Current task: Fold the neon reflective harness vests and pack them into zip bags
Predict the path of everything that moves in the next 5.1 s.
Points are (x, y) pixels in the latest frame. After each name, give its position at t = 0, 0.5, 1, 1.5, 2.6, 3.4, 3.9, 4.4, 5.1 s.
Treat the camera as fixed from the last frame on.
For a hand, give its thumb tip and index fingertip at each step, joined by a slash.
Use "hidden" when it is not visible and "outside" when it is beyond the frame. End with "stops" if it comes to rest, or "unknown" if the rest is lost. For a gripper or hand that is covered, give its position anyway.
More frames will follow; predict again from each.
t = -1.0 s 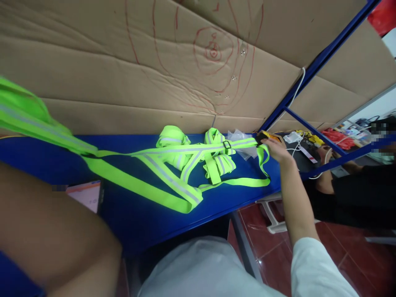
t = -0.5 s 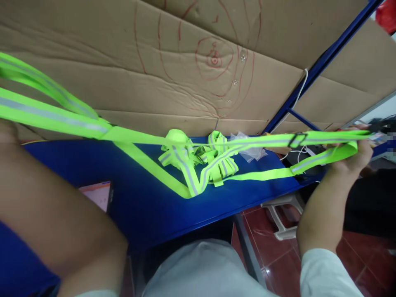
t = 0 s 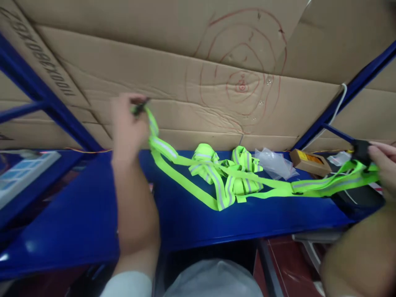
neon reflective harness vest: (226, 183) (239, 171) (232, 177) (228, 175) (228, 173) (235, 164) (237, 144) (246, 157) (241, 203)
left hand: (141, 110)/(143, 97) (216, 140)/(234, 124) (213, 141)/(237, 134) (210, 138)/(233, 131) (220, 146)/(246, 123) (240, 152)/(243, 115) (256, 162)/(252, 141) (248, 180)/(258, 182) (236, 213)/(237, 204)

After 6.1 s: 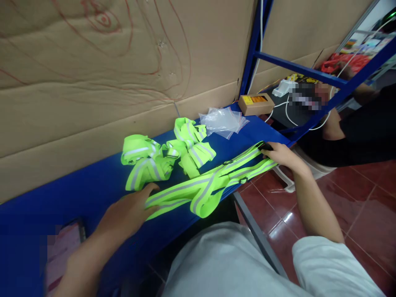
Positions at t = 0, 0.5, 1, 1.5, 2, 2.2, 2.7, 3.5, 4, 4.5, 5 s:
neon reflective harness vest: (201, 190) (190, 194) (186, 198) (182, 194) (186, 193) (190, 194) (189, 192) (185, 193) (190, 189) (198, 189) (197, 187)
left hand: (153, 205)/(155, 193) (267, 184)/(258, 152) (260, 169)/(244, 156) (242, 164)/(246, 158) (250, 172)/(238, 156) (253, 176)/(240, 156) (239, 164)/(240, 164) (244, 165)/(243, 157) (243, 167)/(238, 152) (247, 166)/(238, 150) (245, 167)/(231, 155)
right hand: (262, 151)/(262, 153) (259, 147)/(261, 151) (261, 147)/(261, 152) (255, 148)/(255, 147) (249, 152)/(253, 138) (251, 149)/(253, 136) (255, 144)/(254, 135) (245, 154)/(239, 147) (242, 152)/(247, 147) (243, 151)/(241, 141) (238, 153)/(242, 150)

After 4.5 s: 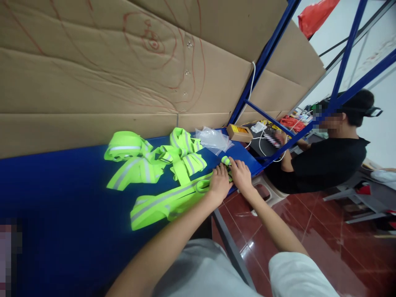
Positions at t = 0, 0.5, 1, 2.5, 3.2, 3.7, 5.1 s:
neon reflective harness vest: (183, 198) (181, 197) (193, 192) (210, 183) (212, 185) (208, 183) (199, 186)
left hand: (232, 180)/(225, 166) (230, 181)/(219, 169) (227, 182)/(222, 169) (227, 190)/(219, 176) (237, 200)/(221, 177) (218, 190)/(216, 195) (205, 190)/(207, 183)
right hand: (230, 167)/(229, 158) (226, 168)/(228, 167) (232, 165)/(232, 157) (227, 168)/(230, 160) (225, 176)/(223, 169) (225, 172)/(221, 164) (218, 181)/(213, 176)

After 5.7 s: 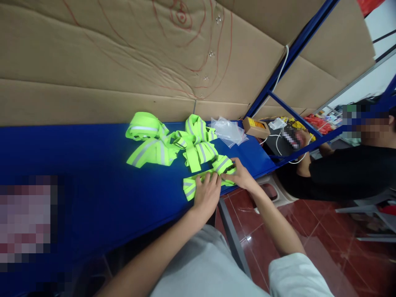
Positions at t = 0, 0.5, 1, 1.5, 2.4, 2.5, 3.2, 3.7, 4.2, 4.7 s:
neon reflective harness vest: (210, 176) (222, 169) (225, 168) (224, 169) (222, 176) (224, 177) (232, 172) (238, 168) (249, 174) (210, 153)
clear plastic zip bag: (228, 132) (228, 132) (228, 132) (228, 132) (228, 132) (228, 132) (228, 132) (229, 133) (244, 150) (195, 130)
left hand: (215, 184)/(219, 178) (225, 179)/(223, 173) (221, 179)/(220, 174) (206, 185)/(219, 183) (224, 174)/(225, 170) (224, 174)/(227, 168) (239, 154)/(241, 147) (246, 133)/(240, 132) (237, 161)/(233, 160) (191, 145)/(184, 148)
right hand: (223, 173)/(228, 162) (233, 170)/(230, 161) (226, 166)/(231, 154) (224, 168)/(224, 158) (222, 169)/(223, 159) (222, 170)/(221, 162) (229, 170)/(229, 159) (239, 165)/(238, 156) (247, 182)/(243, 164) (209, 159)/(200, 134)

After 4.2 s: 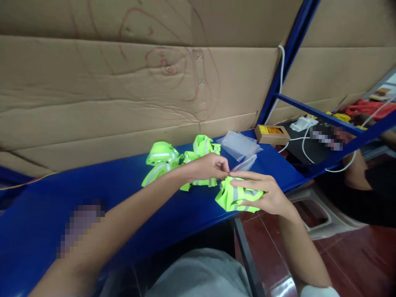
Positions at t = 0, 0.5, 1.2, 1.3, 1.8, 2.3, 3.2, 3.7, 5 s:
neon reflective harness vest: (239, 195) (188, 176) (172, 183) (171, 184) (172, 189) (174, 192) (171, 176) (173, 177) (163, 176)
clear plastic zip bag: (244, 165) (188, 152) (150, 163) (154, 161) (156, 165) (159, 162) (150, 157) (141, 153) (141, 153)
left hand: (230, 179)/(227, 178) (178, 169)/(173, 171) (161, 174)/(158, 177) (160, 173)/(158, 176) (157, 175)/(158, 178) (160, 177)/(162, 179) (149, 172)/(152, 174) (159, 177)/(163, 177) (157, 172)/(155, 161)
right hand: (239, 205)/(231, 184) (189, 182)/(177, 160) (171, 194)/(160, 185) (171, 193)/(160, 185) (172, 198)/(162, 191) (173, 199)/(166, 191) (167, 173)/(168, 162) (168, 171)/(168, 164) (165, 169)/(165, 164)

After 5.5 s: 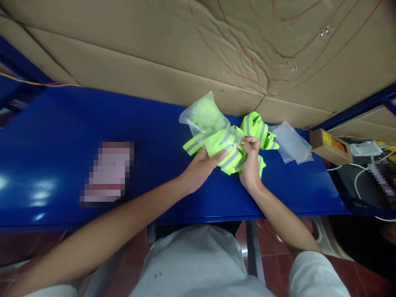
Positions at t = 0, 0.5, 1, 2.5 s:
neon reflective harness vest: (226, 149) (219, 142) (215, 138) (220, 156)
clear plastic zip bag: (209, 124) (204, 120) (206, 119) (221, 152)
left hand: (228, 149)/(228, 137) (227, 151)/(228, 138) (222, 146)/(223, 135) (231, 174)/(226, 129)

